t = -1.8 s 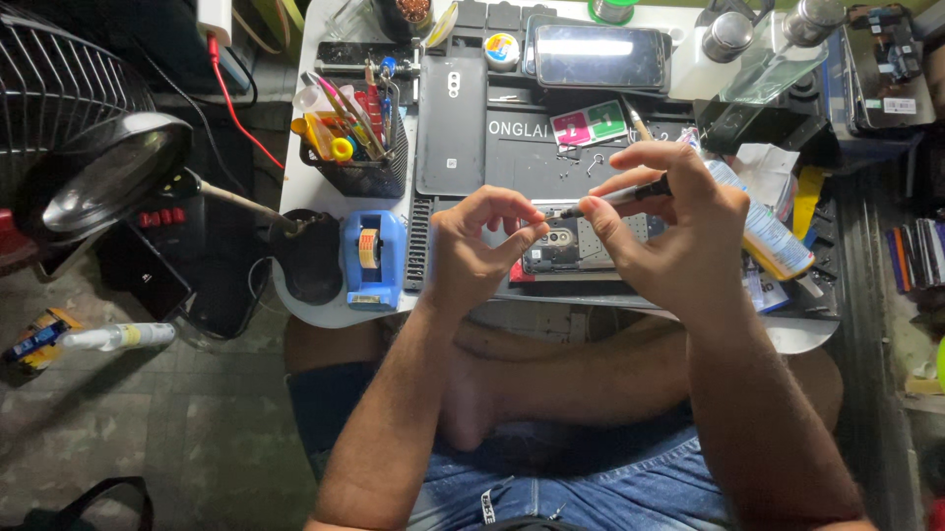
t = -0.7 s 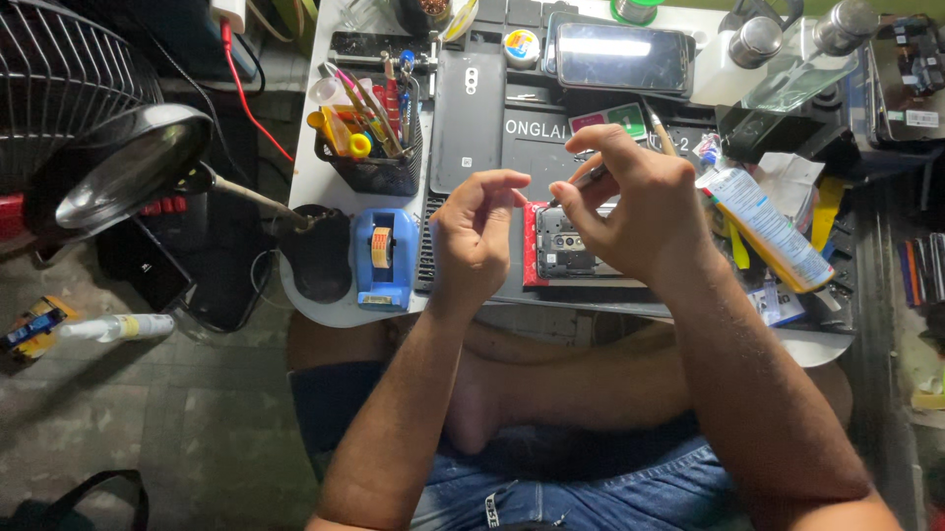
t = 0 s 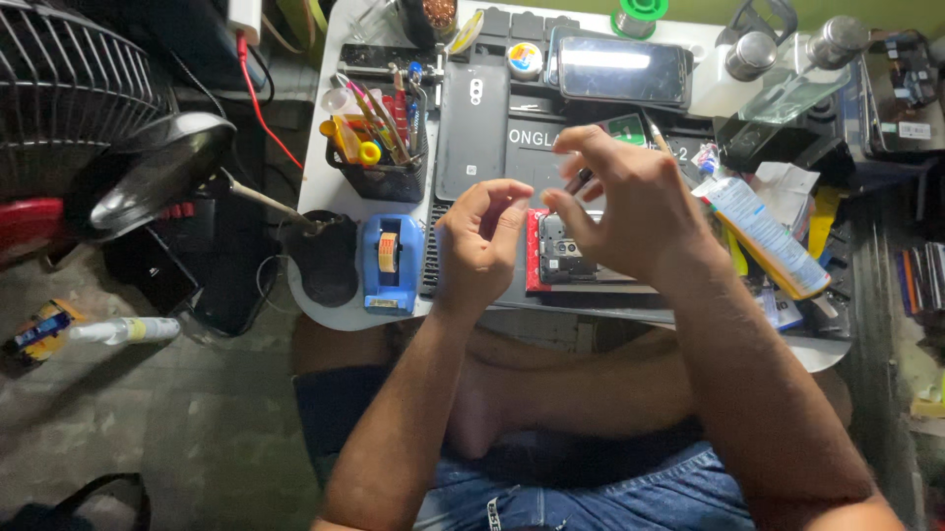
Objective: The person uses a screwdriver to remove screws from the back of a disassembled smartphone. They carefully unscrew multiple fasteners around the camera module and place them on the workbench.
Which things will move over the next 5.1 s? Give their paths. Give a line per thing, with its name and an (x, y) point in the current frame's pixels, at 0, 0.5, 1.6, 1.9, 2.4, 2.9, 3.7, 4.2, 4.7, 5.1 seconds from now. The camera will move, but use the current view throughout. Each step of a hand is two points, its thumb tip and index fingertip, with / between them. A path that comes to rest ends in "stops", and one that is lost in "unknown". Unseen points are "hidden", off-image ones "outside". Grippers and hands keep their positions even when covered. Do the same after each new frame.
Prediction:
black precision screwdriver: (577, 183) (582, 180) (575, 175) (603, 150) (652, 153) (644, 162) (629, 188) stops
left hand: (524, 197)/(533, 193) (497, 203)/(530, 202) (515, 220)/(533, 203) (515, 223)/(536, 202) (521, 224)/(542, 204) (529, 215)/(547, 191) (563, 216)/(562, 208) (564, 220)/(565, 213) (568, 221)/(566, 218) (569, 222)/(566, 209)
right hand: (544, 188)/(559, 157) (550, 182)/(563, 156) (551, 199)/(544, 152) (573, 175)/(580, 132) (628, 151)/(658, 119) (623, 154)/(658, 121) (596, 187)/(637, 140) (595, 199)/(618, 150) (597, 197)/(621, 146) (601, 193)/(639, 146)

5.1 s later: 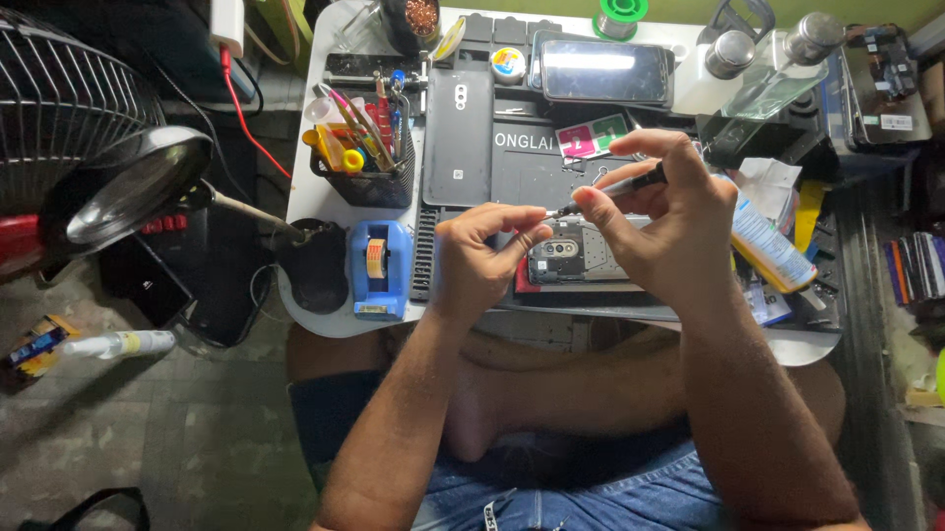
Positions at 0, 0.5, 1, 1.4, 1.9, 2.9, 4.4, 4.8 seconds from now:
black precision screwdriver: (611, 192) (615, 192) (611, 197) (612, 197) (622, 198) (561, 259) (635, 167) (634, 172)
left hand: (552, 226)/(549, 213) (552, 226)/(549, 217) (553, 227)/(550, 220) (553, 229)/(551, 222) (557, 245)/(550, 217) (529, 217)/(534, 203) (523, 221)/(535, 209) (531, 218)/(543, 198)
right hand: (580, 196)/(615, 149) (586, 197)/(620, 146) (581, 204)/(601, 154) (581, 201)/(600, 151) (585, 212)/(610, 153) (548, 269)/(527, 217) (612, 165)/(641, 126) (614, 167)/(645, 126)

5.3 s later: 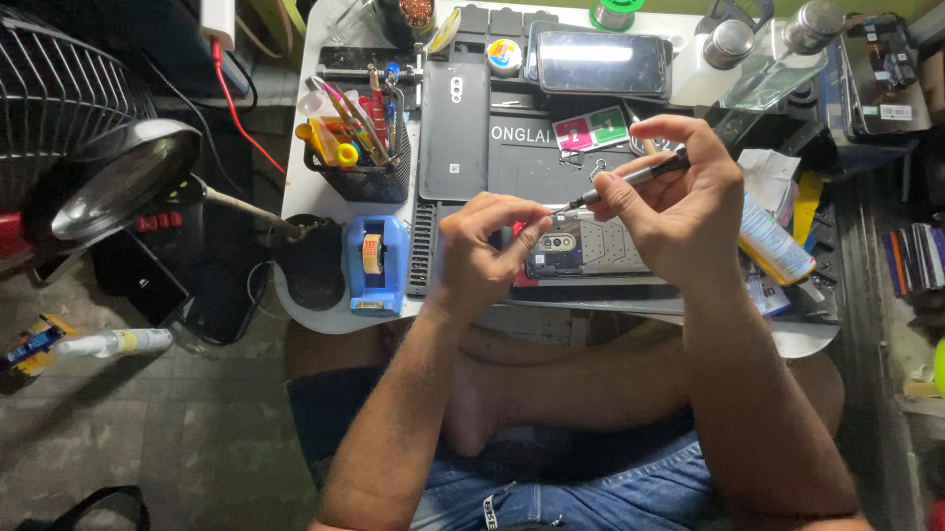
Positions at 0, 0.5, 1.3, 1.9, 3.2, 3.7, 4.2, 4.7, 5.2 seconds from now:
black precision screwdriver: (623, 181) (618, 186) (620, 192) (605, 197) (600, 193) (594, 196) (638, 153) (644, 140) (618, 174)
left hand: (550, 217)/(550, 210) (547, 218)/(549, 215) (545, 236)/(548, 203) (520, 231)/(542, 200) (528, 234)/(546, 212) (544, 245)/(551, 236) (544, 249)/(552, 239) (547, 243)/(554, 229) (556, 224)/(541, 190)
right hand: (598, 177)/(628, 133) (589, 188)/(627, 132) (588, 200)/(598, 145) (572, 198)/(584, 169) (565, 201)/(581, 170) (568, 205)/(574, 174) (596, 175)/(607, 128) (614, 141)/(644, 106) (584, 182)/(624, 130)

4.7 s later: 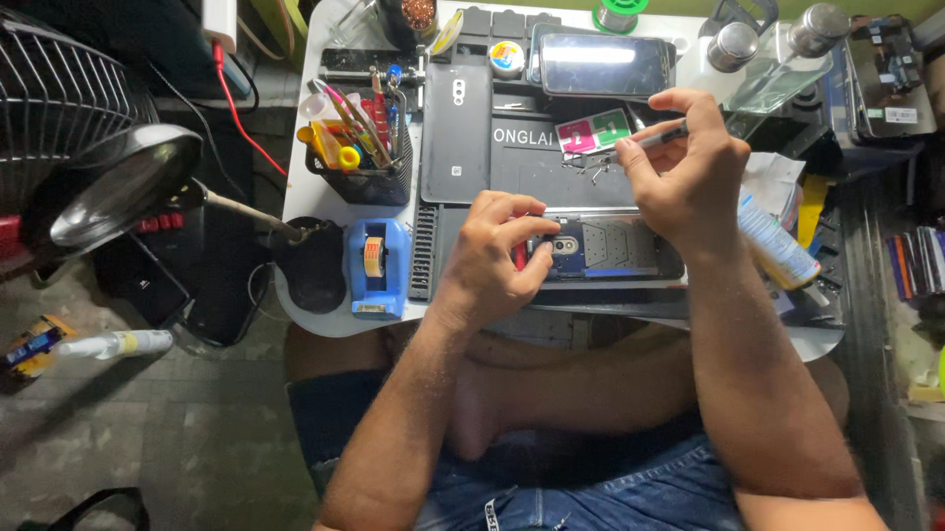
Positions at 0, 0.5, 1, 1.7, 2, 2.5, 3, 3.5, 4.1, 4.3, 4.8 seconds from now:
black precision screwdriver: (648, 142) (623, 177) (616, 190) (616, 194) (615, 194) (613, 193) (620, 220) (589, 219) (577, 221) (617, 194) (608, 199)
left hand: (550, 246)/(557, 231) (559, 227)/(544, 193) (550, 221)/(547, 212) (552, 224)/(551, 215) (553, 224)/(552, 215) (552, 227)/(554, 215) (536, 213)/(540, 197) (524, 206)/(530, 192) (526, 208)/(529, 193) (539, 220)/(542, 205) (546, 222)/(549, 213)
right hand: (618, 143)/(648, 108) (588, 184)/(629, 133) (584, 197)/(619, 144) (581, 202)/(616, 150) (583, 196)/(615, 147) (580, 197)/(611, 150) (585, 226)/(605, 176) (552, 231)/(564, 184) (548, 234)/(549, 189) (584, 197)/(608, 157) (576, 202)/(606, 163)

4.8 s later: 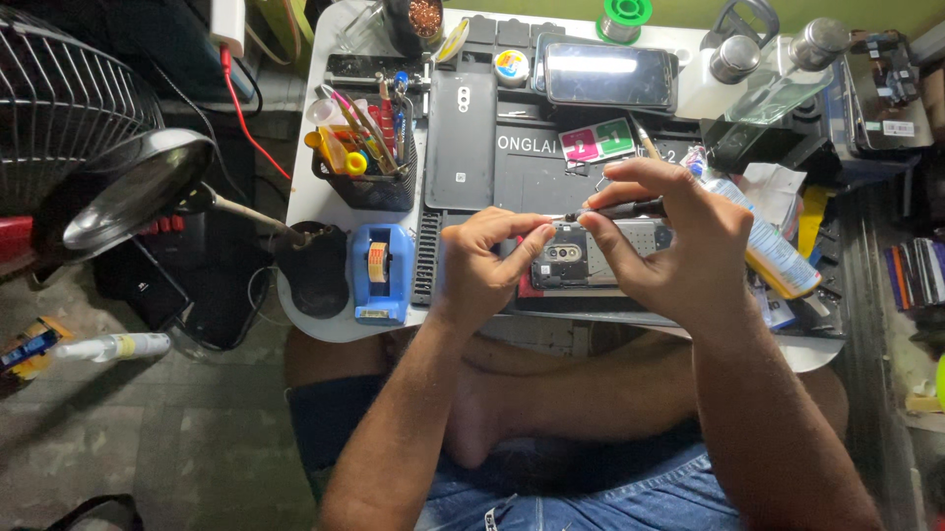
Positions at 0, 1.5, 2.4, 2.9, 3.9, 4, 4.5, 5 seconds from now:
black precision screwdriver: (613, 211) (596, 217) (581, 221) (572, 215) (572, 213) (569, 217) (572, 214) (582, 207)
left hand: (550, 232)/(553, 223) (521, 212)/(528, 194) (528, 216)/(532, 202) (536, 224)/(527, 214) (539, 228)/(530, 220) (543, 230)/(530, 221) stops
right hand: (581, 213)/(612, 176) (560, 226)/(579, 183) (546, 225)/(564, 184) (547, 231)/(546, 192) (544, 224)/(551, 186) (537, 233)/(546, 182) (548, 228)/(552, 182) (558, 210)/(573, 166)

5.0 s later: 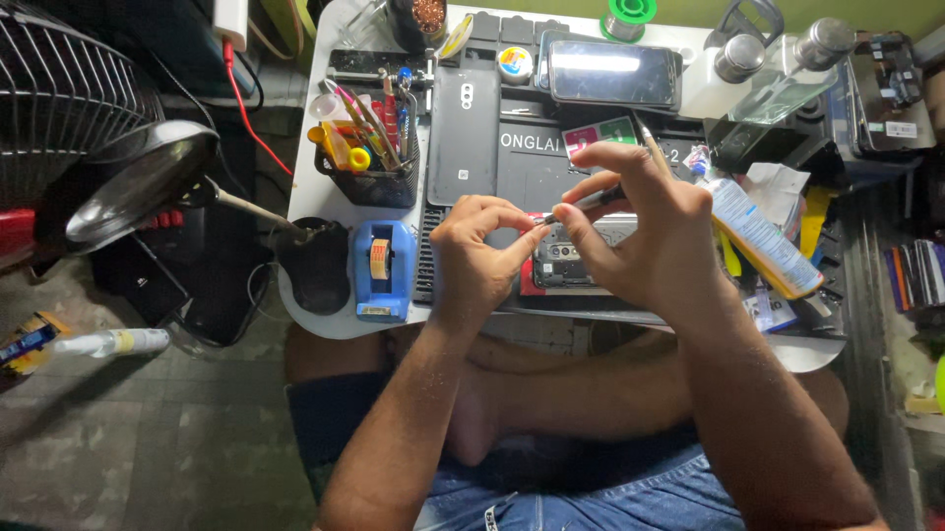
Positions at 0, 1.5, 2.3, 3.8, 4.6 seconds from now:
black precision screwdriver: (588, 204) (607, 246) (605, 249) stops
left hand: (546, 228)/(533, 225) (530, 227)/(539, 208) (542, 234)/(544, 216) (565, 259)/(563, 230) (563, 255)/(560, 236)
right hand: (563, 206)/(579, 162) (583, 251)/(591, 211) (584, 259)/(584, 225) (584, 263)/(582, 221) (579, 260)/(572, 222)

